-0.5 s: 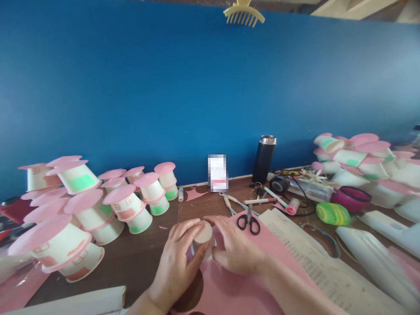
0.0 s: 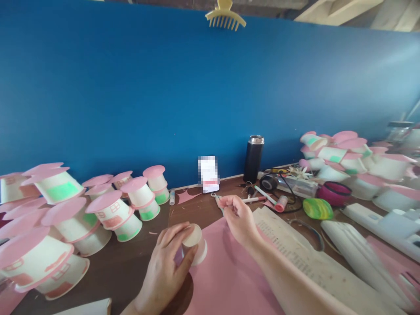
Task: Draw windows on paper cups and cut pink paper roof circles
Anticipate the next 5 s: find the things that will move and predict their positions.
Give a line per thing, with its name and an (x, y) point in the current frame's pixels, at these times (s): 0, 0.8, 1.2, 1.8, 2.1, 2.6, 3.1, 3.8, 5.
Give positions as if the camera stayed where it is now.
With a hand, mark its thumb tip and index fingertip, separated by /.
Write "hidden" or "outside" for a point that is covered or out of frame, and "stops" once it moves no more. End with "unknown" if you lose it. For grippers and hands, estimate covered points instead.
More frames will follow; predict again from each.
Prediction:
white marker pen: (252, 199) (252, 199) (252, 199) (252, 199) (252, 199) (239, 197) (222, 195) (218, 206) (236, 225)
right hand: (227, 209)/(220, 203) (217, 221)/(210, 219) (215, 218)/(208, 218) (219, 194)/(216, 193) (241, 193)/(241, 188) (239, 198)/(240, 192) (231, 188)/(226, 190) (227, 200)/(224, 200) (222, 208)/(224, 215)

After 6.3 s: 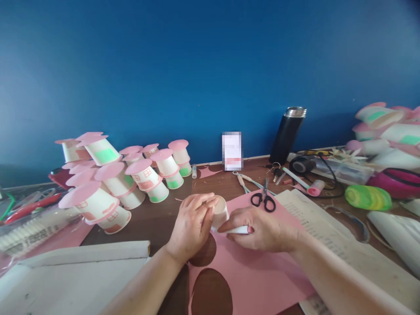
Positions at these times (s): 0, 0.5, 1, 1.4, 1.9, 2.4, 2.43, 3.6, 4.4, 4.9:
white marker pen: (238, 230) (237, 230) (240, 226) (245, 222) (249, 218) (252, 213) (252, 212) (249, 207) (244, 203) (243, 198)
right hand: (241, 235)/(222, 245) (243, 233)/(226, 246) (244, 232)/(226, 239) (249, 230)/(229, 233) (252, 225)/(233, 227) (252, 219)/(238, 221) (252, 218)/(239, 220) (241, 214)/(236, 211) (242, 206)/(233, 206) (239, 203)/(231, 202)

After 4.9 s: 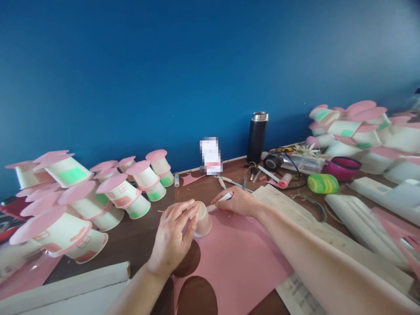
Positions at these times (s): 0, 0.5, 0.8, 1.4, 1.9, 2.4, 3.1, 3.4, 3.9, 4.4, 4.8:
white marker pen: (222, 199) (221, 196) (220, 195) (219, 194) (212, 191) (204, 188) (194, 188) (191, 189) (188, 190) (185, 193) (183, 196)
right hand: (220, 205)/(213, 206) (213, 198)/(215, 202) (212, 197)/(214, 201) (210, 198)/(211, 199) (203, 198)/(203, 198) (197, 199)/(196, 198) (188, 200)/(188, 199) (184, 201)/(183, 201) (181, 203)/(180, 203) unknown

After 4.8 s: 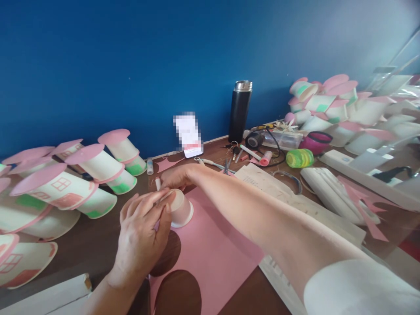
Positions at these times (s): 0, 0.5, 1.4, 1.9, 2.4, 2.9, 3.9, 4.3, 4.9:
white marker pen: (158, 184) (154, 189) (212, 203) (193, 237) (188, 234) (187, 233) (199, 230) (206, 227) (216, 207)
right hand: (151, 196)/(151, 196) (144, 199)/(144, 199) (197, 211)/(202, 215) (188, 243)/(176, 242) (183, 238)/(177, 240) (182, 239)/(176, 239) (197, 235)/(185, 235) (205, 231)/(191, 233) (213, 210)/(206, 216)

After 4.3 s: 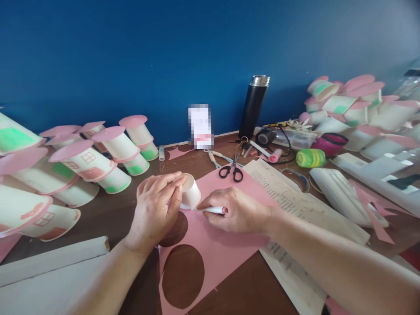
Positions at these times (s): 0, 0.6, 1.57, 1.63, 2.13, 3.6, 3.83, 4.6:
small white paper cup: (190, 191) (188, 191) (162, 171) (158, 170) (157, 168) (161, 163) stops
white marker pen: (212, 210) (225, 191) (227, 182) (226, 181) (224, 182) (204, 207) (199, 198) (223, 188)
small pink marker cap: hidden hidden hidden hidden hidden hidden (213, 127) (181, 177)
left hand: (179, 188)/(187, 178) (179, 189)/(187, 180) (164, 178)/(147, 161) (161, 177)/(146, 161) (158, 179)/(151, 164) (267, 135)/(262, 133) (218, 131)/(213, 132) (181, 176)/(178, 179)
right hand: (211, 213)/(198, 214) (221, 194)/(214, 198) (220, 179)/(218, 189) (219, 178)/(218, 189) (218, 177)/(214, 187) (194, 212)/(191, 201) (199, 208)/(193, 197) (220, 192)/(214, 184)

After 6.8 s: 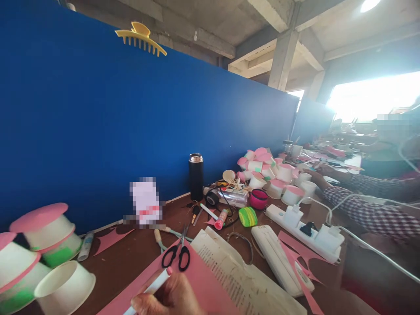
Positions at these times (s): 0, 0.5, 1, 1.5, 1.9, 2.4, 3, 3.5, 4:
white marker pen: (150, 290) (145, 284) (199, 215) (204, 211) (207, 214) stops
black-handled scissors: (178, 249) (178, 249) (178, 249) (178, 249) (178, 247) (178, 247) (179, 251) (157, 262) outside
right hand: (124, 305)/(135, 314) (152, 262)/(155, 275) (195, 214)/(200, 210) (194, 218)/(210, 204) (182, 241)/(179, 233) (175, 254)/(183, 241) (183, 260)/(186, 251) (152, 279)/(153, 281) (130, 301)/outside

